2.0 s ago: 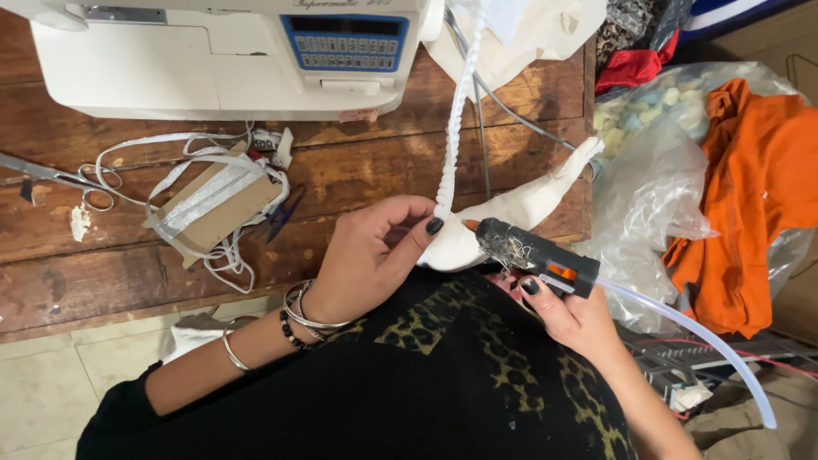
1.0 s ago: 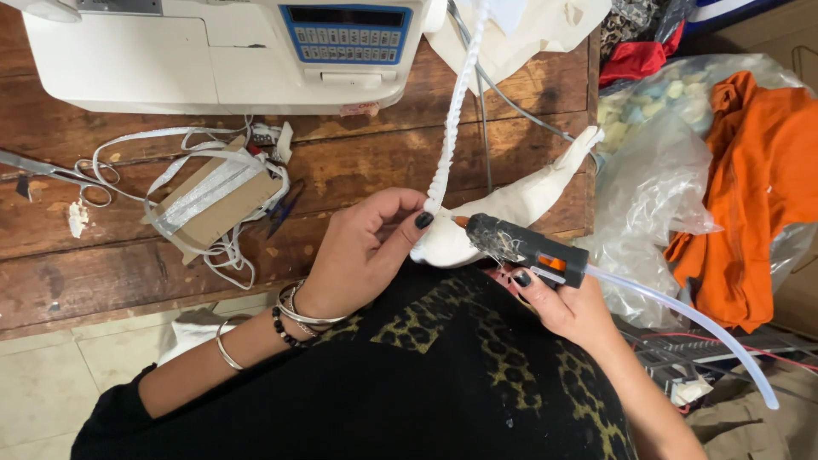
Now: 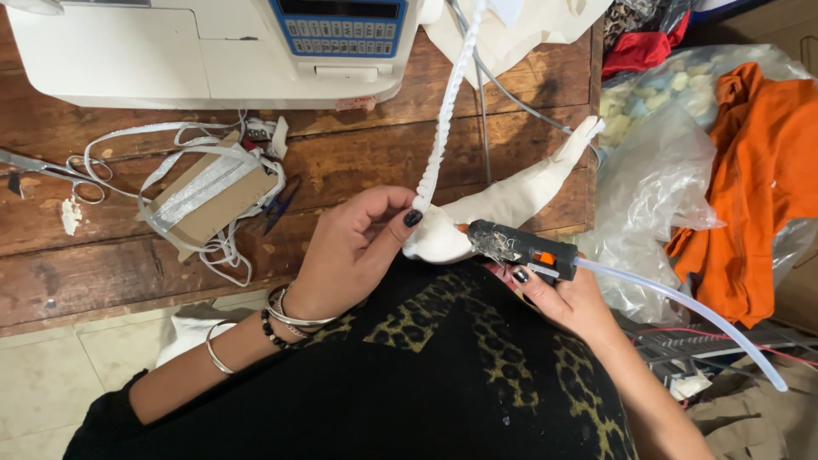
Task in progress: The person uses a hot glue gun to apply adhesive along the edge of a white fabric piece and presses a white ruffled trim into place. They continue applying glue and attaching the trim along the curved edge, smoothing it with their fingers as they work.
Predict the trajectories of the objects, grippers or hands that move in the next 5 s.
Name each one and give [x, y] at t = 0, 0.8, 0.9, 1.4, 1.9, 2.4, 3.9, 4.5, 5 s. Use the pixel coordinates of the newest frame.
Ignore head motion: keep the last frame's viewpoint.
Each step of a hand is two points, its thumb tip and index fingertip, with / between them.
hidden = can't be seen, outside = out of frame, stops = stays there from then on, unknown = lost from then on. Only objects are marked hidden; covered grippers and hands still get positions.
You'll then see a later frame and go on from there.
black hot glue gun: [520, 248] [523, 248] [523, 247] [530, 250] [528, 250] [537, 247] [547, 238] stops
white ruffled trim: [445, 120] [446, 123] [447, 124] [450, 128] [454, 130] [454, 132] stops
left hand: [410, 211]/[421, 209] [410, 218]/[420, 214] [410, 219]/[420, 215] [412, 223]/[423, 220] [417, 224]/[426, 223] [418, 228]/[429, 224] stops
right hand: [515, 264]/[507, 275] [517, 265]/[509, 270] [515, 264]/[504, 261] [527, 272]/[528, 280] [528, 269]/[534, 289] [530, 262]/[537, 287] [542, 257]/[544, 280] [540, 259]/[545, 279] [540, 256]/[543, 271]

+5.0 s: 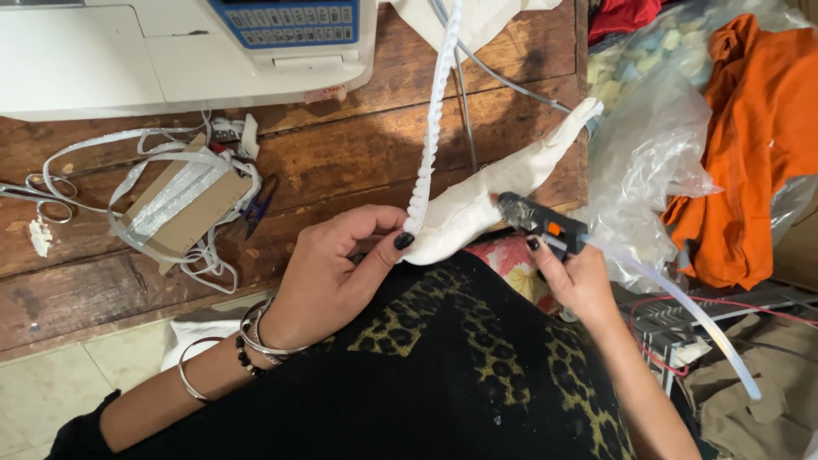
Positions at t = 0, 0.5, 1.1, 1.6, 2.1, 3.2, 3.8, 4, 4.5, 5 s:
black hot glue gun: [541, 218] [544, 216] [550, 212] [542, 216] [593, 179] [493, 189] stops
white padded crescent fabric piece: [497, 184] [498, 183] [498, 184] [496, 184] [497, 196] [434, 228] [449, 193] [449, 188] stops
white ruffled trim: [435, 121] [434, 122] [434, 122] [432, 123] [455, 131] [485, 64] [510, 121] [505, 128] [496, 128] [488, 125]
left hand: [401, 232]/[411, 228] [399, 234]/[410, 230] [401, 233]/[411, 230] [399, 235]/[410, 231] [384, 237]/[394, 225] [368, 233]/[377, 218] [357, 224]/[375, 207] [360, 219]/[372, 202] [371, 210]/[377, 192] [356, 194]/[375, 192]
right hand: [533, 240]/[537, 254] [539, 243]/[543, 256] [539, 229]/[541, 250] [537, 240]/[535, 248] [585, 203]/[599, 177] [419, 182]/[438, 203] [445, 250]/[433, 228] [434, 243]/[422, 229] [423, 230]/[413, 224] [405, 229]/[391, 222]

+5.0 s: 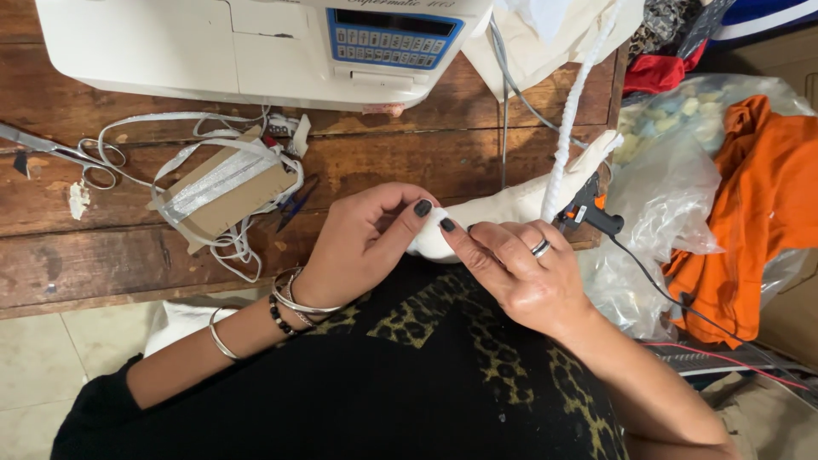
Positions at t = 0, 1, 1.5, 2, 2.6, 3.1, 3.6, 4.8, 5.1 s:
white padded crescent fabric piece: [511, 207] [504, 206] [504, 204] [498, 203] [493, 201] [494, 200] [499, 201] [494, 197] [490, 192]
white ruffled trim: [560, 160] [549, 157] [548, 157] [550, 158] [538, 156] [536, 156] [491, 258] [509, 164] [502, 162]
left hand: [424, 204]/[437, 203] [423, 221]/[431, 204] [412, 220]/[428, 204] [412, 201]/[420, 193] [408, 201]/[418, 195] [422, 223]/[410, 177] [419, 228]/[400, 170] [405, 225]/[388, 178] [396, 214]/[379, 169]
right hand: [466, 242]/[452, 234] [462, 241]/[445, 229] [461, 241]/[440, 224] [457, 242]/[447, 229] [449, 244]/[442, 232] [447, 244]/[437, 230] [485, 216]/[481, 257] [453, 242]/[441, 233] [446, 235]/[431, 222]

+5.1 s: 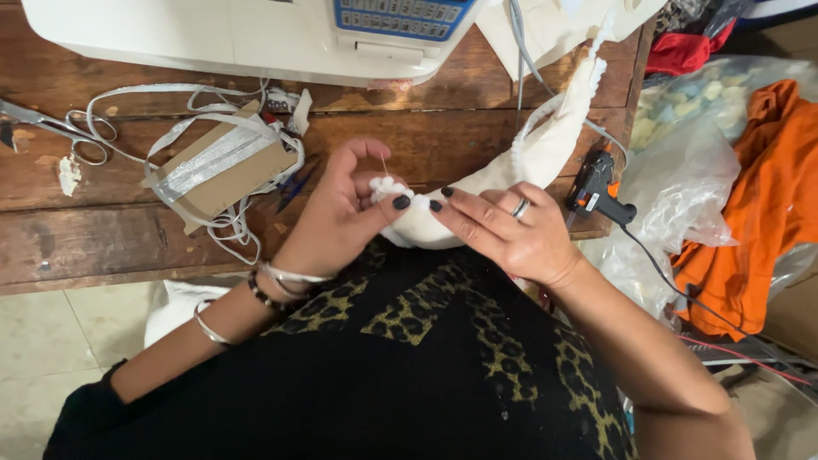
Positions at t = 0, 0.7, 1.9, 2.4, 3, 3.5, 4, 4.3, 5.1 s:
white padded crescent fabric piece: [505, 179] [474, 181] [467, 168] [462, 167] [444, 180] stops
white ruffled trim: [519, 147] [383, 148] [387, 157] [388, 166] [400, 166] [398, 163] [398, 164] [401, 163] [410, 159]
left hand: [404, 199]/[386, 151] [364, 137]/[335, 92] [382, 160]/[388, 165] [384, 164]/[383, 170] [376, 171]/[378, 180] [383, 168]/[381, 179] [385, 168]/[383, 178] [394, 169]/[395, 176] [400, 166]/[397, 173]
right hand: [456, 223]/[441, 209] [395, 161]/[390, 157] [390, 161]/[388, 161] [384, 169]/[386, 170] [417, 157]/[415, 154] [401, 161]/[410, 166] [398, 164]/[407, 168] [398, 163]/[405, 169] [412, 151]/[422, 156]

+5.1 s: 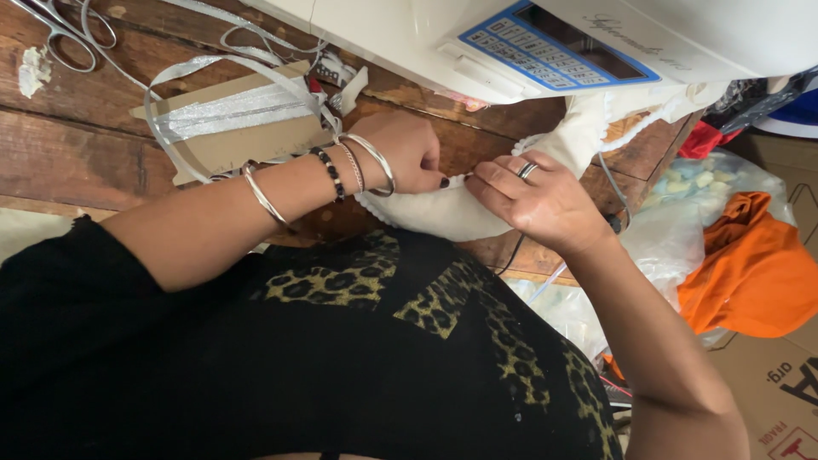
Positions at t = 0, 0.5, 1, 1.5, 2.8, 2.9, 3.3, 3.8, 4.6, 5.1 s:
white padded crescent fabric piece: [483, 213] [492, 207] [498, 202] [498, 206] [492, 206] [492, 206] [503, 205] stops
white ruffled trim: [458, 180] [484, 176] [518, 159] [509, 171] [504, 161] [505, 163] [521, 155] [520, 161] [519, 164] [533, 157]
left hand: [439, 180]/[432, 184] [451, 181]/[453, 183] [450, 183]/[450, 183] [463, 177]/[467, 178] [463, 181]/[469, 176] [463, 180]/[472, 177] [475, 176]/[476, 172] [490, 171]/[488, 167] [489, 173]/[489, 170] [507, 172]/[501, 172]
right hand: [472, 181]/[478, 187] [504, 171]/[492, 157] [555, 127]/[558, 118] [530, 135]/[534, 123] [503, 170]/[514, 183] [508, 174]/[519, 187] [541, 152]/[534, 130] [529, 152]/[551, 122] [526, 158]/[530, 124] [526, 163]/[526, 130]

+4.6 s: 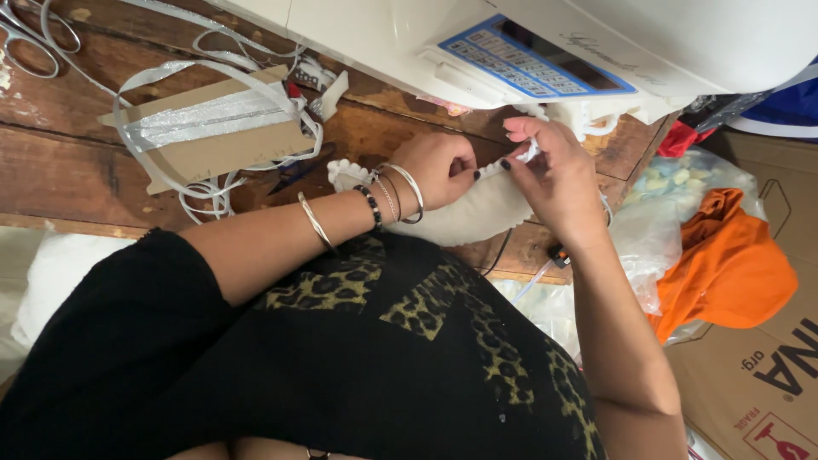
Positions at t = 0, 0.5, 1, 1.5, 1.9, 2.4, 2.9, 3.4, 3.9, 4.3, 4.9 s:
white ruffled trim: [501, 165] [515, 157] [519, 159] [524, 157] [524, 160] [522, 161] [500, 169] [501, 170] [474, 178] [468, 187] [461, 205]
left hand: [472, 174]/[472, 171] [490, 172]/[484, 172] [490, 175]/[484, 178] [501, 174]/[488, 177] [487, 168]/[472, 172] [483, 176]/[476, 181] [465, 176]/[456, 182] [464, 177]/[451, 183] [452, 178]/[450, 186] [459, 186]/[458, 192] [397, 227]/[392, 200]
right hand: [508, 159]/[511, 126] [508, 164]/[508, 131] [507, 166]/[508, 135] [510, 166]/[513, 135] [509, 166]/[513, 137] [507, 165]/[511, 136] [508, 166]/[512, 138] [508, 167]/[513, 136] [484, 170]/[484, 172] [477, 190]/[478, 182] [494, 205]/[499, 199]

